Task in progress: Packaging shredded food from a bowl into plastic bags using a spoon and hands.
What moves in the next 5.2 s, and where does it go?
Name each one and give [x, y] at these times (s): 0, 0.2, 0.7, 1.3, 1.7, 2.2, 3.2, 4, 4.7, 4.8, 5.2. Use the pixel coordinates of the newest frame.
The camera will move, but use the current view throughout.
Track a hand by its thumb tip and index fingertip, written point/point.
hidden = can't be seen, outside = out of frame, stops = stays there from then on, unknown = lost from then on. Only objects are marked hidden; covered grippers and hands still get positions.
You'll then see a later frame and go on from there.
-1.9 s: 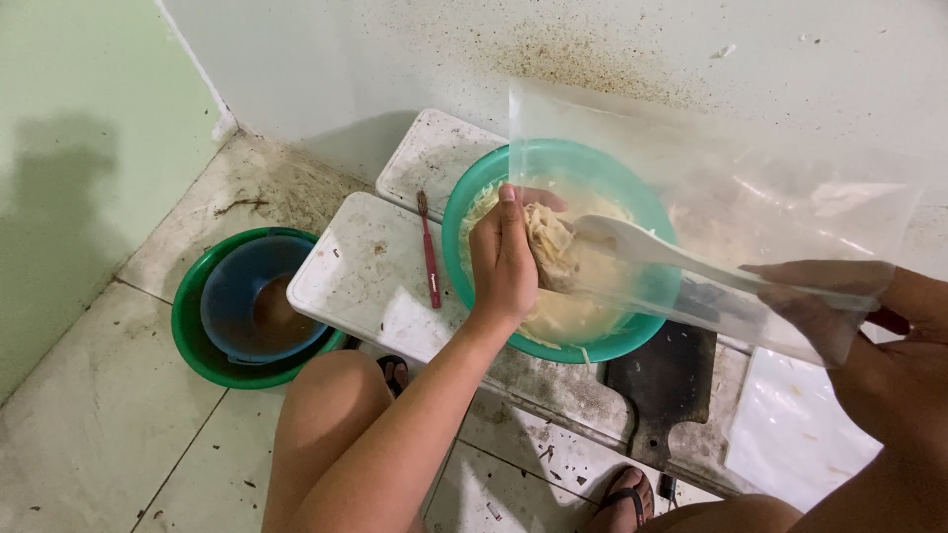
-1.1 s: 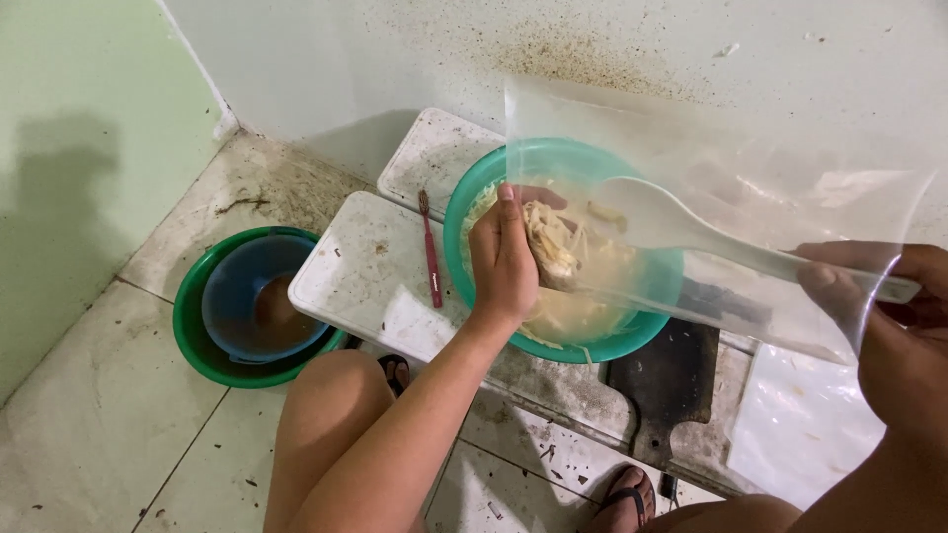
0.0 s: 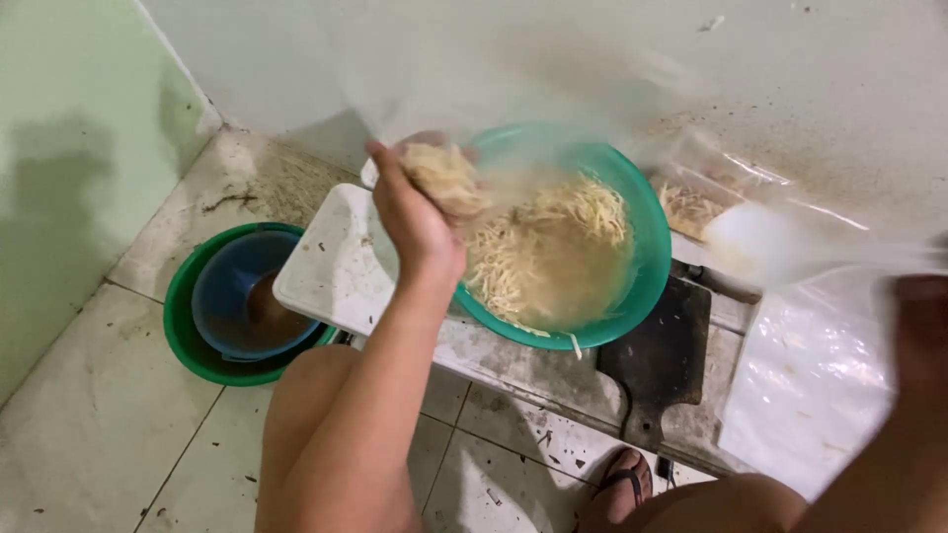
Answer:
clear plastic bag with shredded food: [511, 104] [457, 89] [460, 104] [476, 117] [477, 121] [480, 124] [484, 126] stops
white plastic spoon: [800, 255] [670, 323] [619, 337] [595, 267] [589, 285] [579, 278] [567, 282] [626, 226] [626, 239] [609, 253] [644, 237]
left hand: [370, 149]/[436, 141] [383, 154]/[443, 143] [382, 154]/[438, 142] [375, 155]/[434, 139] [378, 156]/[430, 139] [379, 155]/[438, 140] [389, 159]/[445, 144] [385, 155]/[429, 152] [385, 164]/[435, 147] stops
right hand: outside [714, 273]/[704, 272] [652, 285]/[644, 290] [659, 229]/[640, 246] [631, 246]/[623, 263] [634, 233]/[621, 255] [619, 243]/[608, 262] [639, 235]/[637, 237] [686, 215]/[668, 231] [665, 224]/[647, 240] [681, 216]/[673, 235]

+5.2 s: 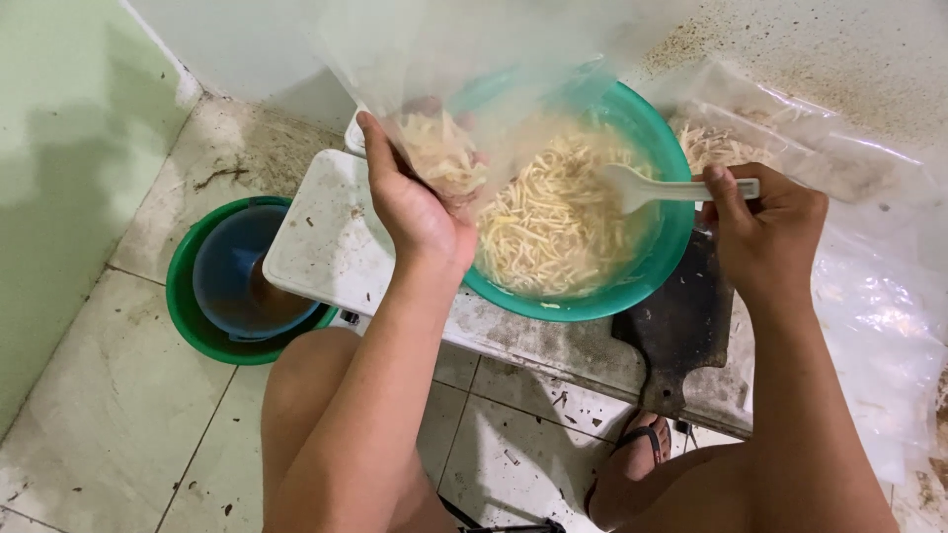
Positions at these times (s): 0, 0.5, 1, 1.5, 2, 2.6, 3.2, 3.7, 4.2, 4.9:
clear plastic bag with shredded food: [478, 74] [484, 75] [486, 76] [490, 79] [492, 77] [500, 79] [502, 81] [505, 83] stops
white plastic spoon: [667, 191] [643, 228] [653, 226] [619, 234] [613, 237] [581, 240] [605, 246] [577, 240] [625, 217] [615, 255]
left hand: [363, 122]/[427, 101] [368, 123]/[426, 104] [370, 125]/[424, 98] [374, 124]/[430, 108] [374, 122]/[432, 108] [377, 112]/[434, 111] [381, 125]/[430, 105] stops
right hand: [712, 164]/[701, 187] [692, 171]/[673, 207] [712, 168]/[688, 200] [681, 181]/[657, 215] [676, 192]/[655, 212] [638, 197]/[620, 216] [662, 196]/[643, 225] [629, 200]/[613, 227] [702, 165]/[679, 200] [675, 210]/[657, 228]

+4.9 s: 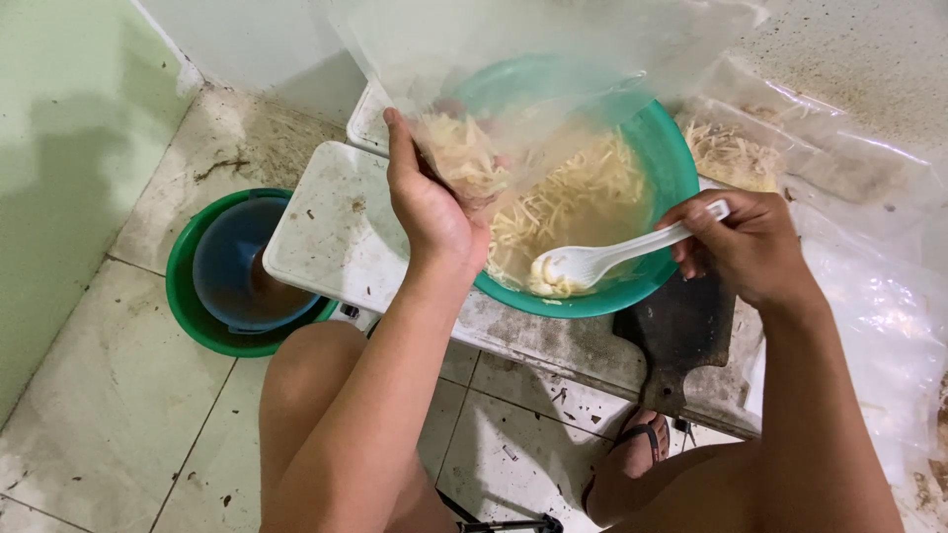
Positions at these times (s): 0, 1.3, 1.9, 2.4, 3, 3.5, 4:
white plastic spoon: [621, 252] [606, 246] [619, 222] [599, 252] [586, 264] [589, 232] [624, 229]
right hand: [683, 207]/[663, 225] [676, 191]/[649, 219] [698, 177]/[669, 203] [662, 210]/[639, 229] [640, 229]/[622, 247] [659, 181]/[635, 208] [699, 166]/[666, 204]

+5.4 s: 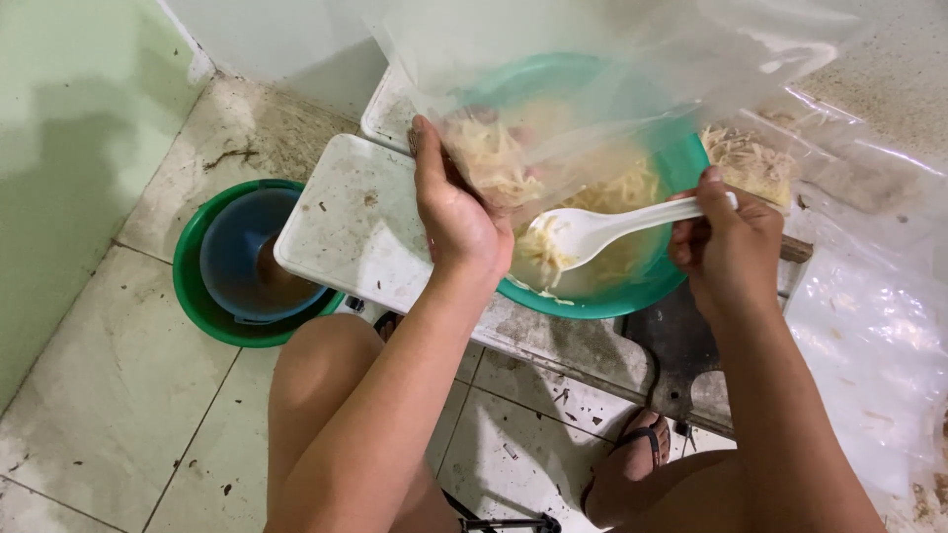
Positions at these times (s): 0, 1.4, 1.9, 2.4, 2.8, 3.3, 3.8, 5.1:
clear plastic bag with shredded food: [585, 81] [581, 80] [582, 82] [584, 82] [584, 84] [581, 86] [577, 83] [541, 71]
white plastic spoon: [619, 224] [655, 225] [634, 242] [616, 249] [613, 246] [612, 231] [612, 240] [643, 218]
left hand: [418, 126]/[477, 103] [423, 125]/[485, 108] [424, 124]/[486, 108] [424, 124]/[488, 107] [425, 125]/[488, 107] [421, 124]/[483, 110] [420, 123]/[476, 102] [403, 118]/[447, 94]
right hand: [706, 172]/[677, 205] [747, 158]/[705, 197] [700, 180]/[671, 214] [693, 198]/[658, 227] [687, 187]/[651, 221] [686, 180]/[663, 212] [689, 183]/[657, 214] [722, 169]/[691, 201]

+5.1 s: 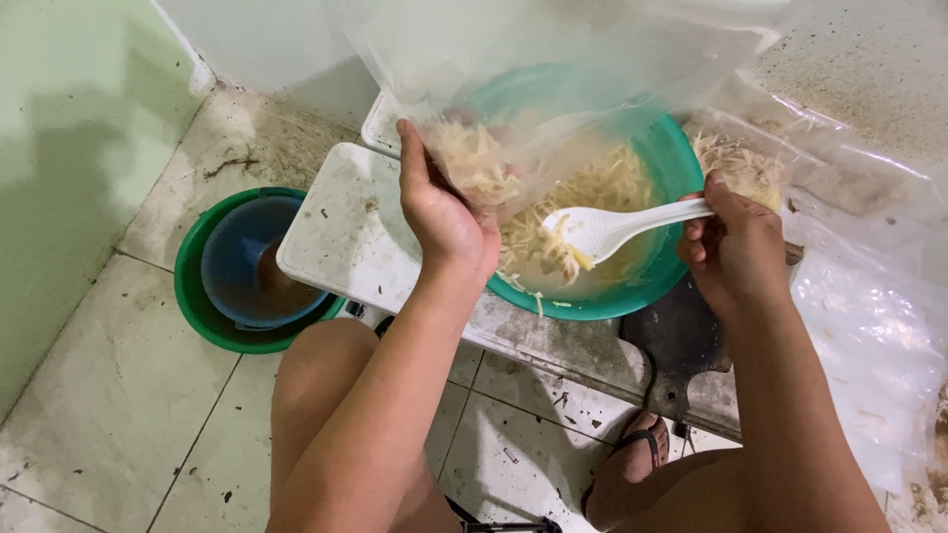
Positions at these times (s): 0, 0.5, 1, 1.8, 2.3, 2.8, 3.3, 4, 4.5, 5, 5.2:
clear plastic bag with shredded food: [536, 81] [549, 86] [551, 88] [556, 90] [558, 90] [556, 90] [562, 87] [622, 91] [595, 77] stops
white plastic spoon: [637, 222] [642, 238] [632, 244] [654, 243] [631, 239] [646, 230] [664, 218] outside outside outside outside
left hand: [404, 126]/[446, 103] [412, 130]/[455, 106] [413, 128]/[464, 115] [419, 130]/[471, 116] [422, 130]/[462, 115] [418, 129]/[454, 113] [420, 130]/[467, 113] [459, 139]/[516, 143] [439, 140]/[488, 131] stops
right hand: [712, 174]/[683, 205] [708, 179]/[687, 214] [693, 181]/[671, 219] [717, 180]/[696, 216] [692, 188]/[678, 218] [717, 173]/[695, 205] [746, 159]/[726, 199] outside outside outside outside

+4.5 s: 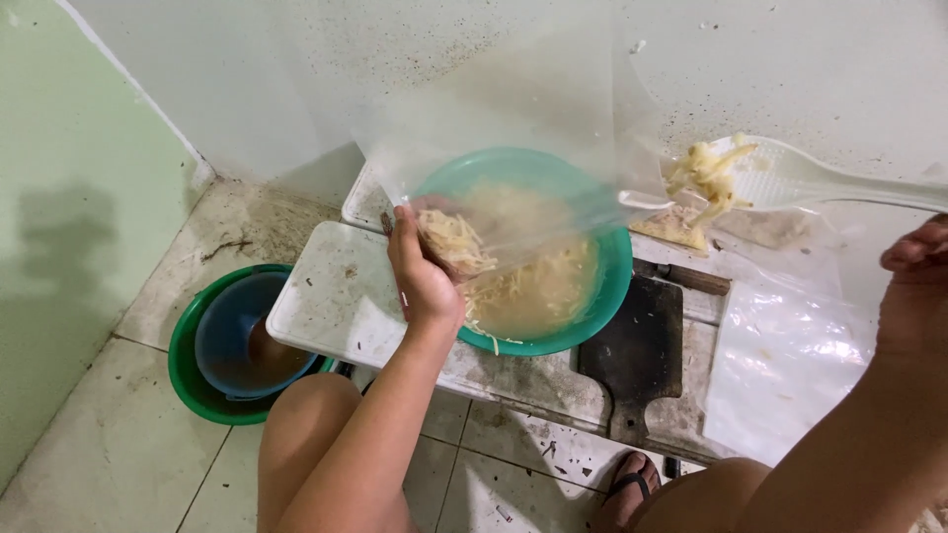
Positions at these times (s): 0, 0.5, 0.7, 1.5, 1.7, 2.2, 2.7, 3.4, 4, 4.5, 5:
clear plastic bag with shredded food: [511, 160] [509, 156] [511, 158] [579, 223] [598, 242] [610, 250] [619, 248] [626, 247] [609, 243] [620, 246] [625, 253]
white plastic spoon: [832, 184] [785, 193] [808, 188] [725, 228] [654, 241] [591, 252] [632, 244] [618, 246] [652, 253] [619, 242] [590, 264]
left hand: [398, 213]/[437, 204] [396, 212]/[430, 201] [397, 210]/[435, 202] [455, 228]/[496, 224] [461, 231]/[498, 233] [463, 239]/[482, 217] [475, 236]/[507, 244] [475, 238]/[512, 243] [459, 234]/[498, 236] [462, 233]/[507, 228] [470, 238]/[499, 229]
right hand: outside [926, 158]/[872, 185] outside/[916, 193] [871, 167]/[811, 203] [748, 202]/[713, 220] [656, 252]/[644, 257] [695, 258]/[690, 241] [695, 228]/[677, 235] [710, 238]/[702, 232] [675, 264]/[676, 241] [649, 293]/[623, 271]

